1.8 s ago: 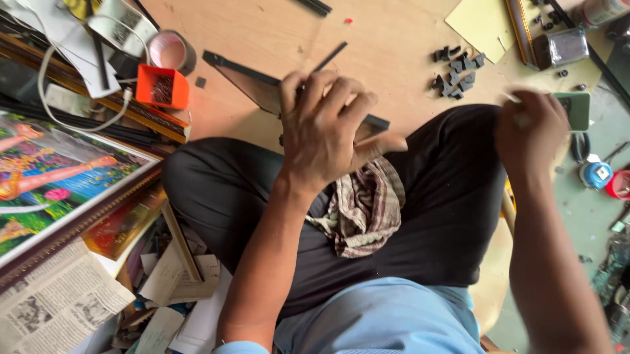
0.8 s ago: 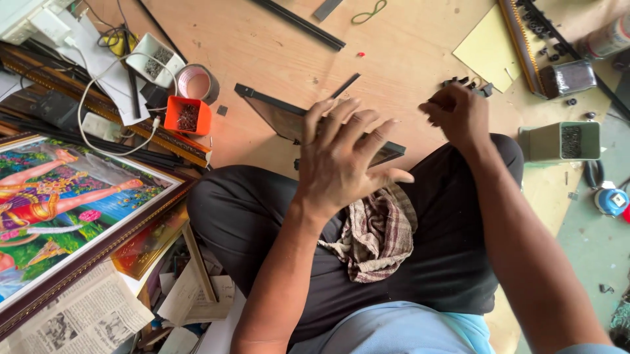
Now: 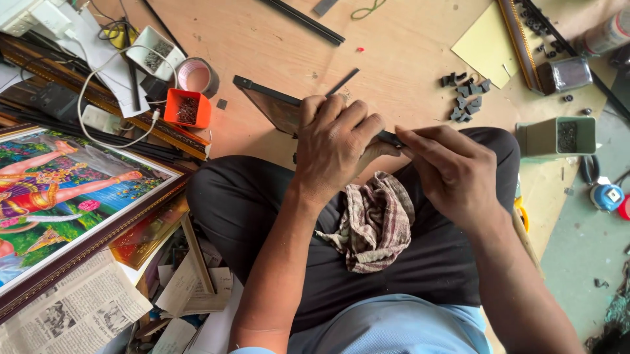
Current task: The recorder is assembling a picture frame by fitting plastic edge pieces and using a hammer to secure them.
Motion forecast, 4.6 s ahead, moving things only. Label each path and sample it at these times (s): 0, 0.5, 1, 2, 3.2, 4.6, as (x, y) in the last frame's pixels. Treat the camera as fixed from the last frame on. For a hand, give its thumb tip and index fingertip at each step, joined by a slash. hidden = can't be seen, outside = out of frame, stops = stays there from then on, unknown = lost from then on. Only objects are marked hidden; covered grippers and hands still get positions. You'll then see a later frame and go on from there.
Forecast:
small nail: hidden hidden hidden hidden (433, 143) (394, 138)
left hand: (401, 154)/(378, 126) (401, 153)/(387, 122) (391, 151)/(393, 130) (392, 145)/(390, 122) (415, 151)/(387, 130) (405, 151)/(388, 131)
right hand: (417, 147)/(404, 128) (424, 144)/(431, 115) (583, 157)/(572, 155) (565, 148)/(561, 139) (440, 144)/(443, 141) (398, 141)/(406, 136)

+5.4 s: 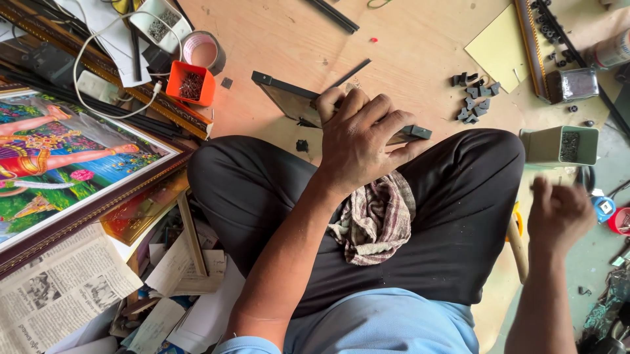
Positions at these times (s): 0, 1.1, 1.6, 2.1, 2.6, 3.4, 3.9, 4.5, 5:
black-edged framed deity picture: (320, 108) (324, 110) (321, 112) (319, 115) (319, 111) (406, 123) (418, 129) (434, 132) (407, 114)
wooden-handled hammer: (518, 251) (522, 236) (595, 188) hidden hidden (514, 255) stops
black plastic corner piece: (420, 133) (421, 133) (421, 134) (417, 135) (417, 134) (330, 112) hidden hidden (324, 124)
left hand: (430, 143)/(409, 122) (433, 144)/(410, 126) (430, 142)/(414, 121) (430, 144)/(409, 125) (429, 149)/(406, 128) (338, 117)/(324, 108) (350, 137)/(340, 125) (358, 143)/(353, 130) (334, 125)/(325, 114)
right hand: (539, 194)/(538, 193) (507, 226)/(520, 228) (564, 213)/(566, 203) unknown

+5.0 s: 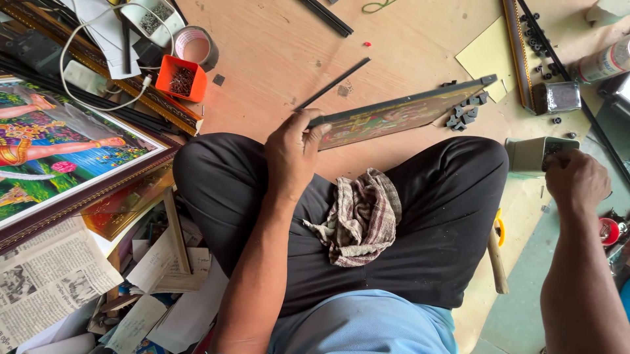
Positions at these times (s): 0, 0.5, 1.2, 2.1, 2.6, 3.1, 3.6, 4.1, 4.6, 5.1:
black-edged framed deity picture: (399, 115) (415, 120) (407, 126) (430, 113) (445, 120) (431, 126) (422, 126) (423, 127) (428, 124) (421, 123)
wooden-handled hammer: (497, 260) (497, 260) (497, 260) (497, 260) (497, 260) (496, 241) (494, 217) (492, 180) (422, 155) (391, 151)
left hand: (326, 123)/(318, 112) (347, 130)/(345, 112) (339, 128)/(336, 124) (338, 133)/(342, 123) (343, 130)/(342, 122) (347, 132)/(345, 126) (342, 132)/(341, 127) (347, 130)/(345, 127) (343, 131)/(344, 130) (340, 131)/(338, 120)
right hand: (557, 163)/(555, 161) (565, 174)/(562, 167) (523, 149)/(522, 147) (350, 127)/(353, 125) (354, 141)/(354, 124) (487, 182)/(506, 167) (483, 221)/(493, 212) (490, 205)/(499, 181) (435, 180)/(434, 154) (422, 169)/(418, 142)

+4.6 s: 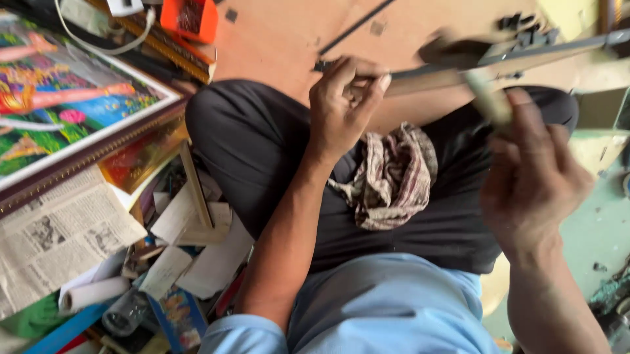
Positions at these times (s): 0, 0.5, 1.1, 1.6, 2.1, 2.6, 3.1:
black-edged framed deity picture: (492, 67) (482, 66) (490, 66) (481, 61) (434, 1) outside outside
wooden-handled hammer: (489, 103) (445, 99) (586, 124) (543, 208) hidden hidden hidden
black plastic corner piece: hidden hidden (383, 70) (367, 66) hidden hidden hidden
left hand: (382, 77)/(382, 76) (378, 77)/(375, 63) (386, 74)/(381, 63) (393, 73)/(383, 66) (303, 39)/(315, 20) (290, 45)/(293, 30) (342, 47)/(348, 45)
right hand: (494, 137)/(498, 104) (478, 124)/(477, 90) (559, 148)/(574, 128) (534, 196)/(543, 190) (496, 123)/(538, 94) (416, 77)/(412, 57) outside

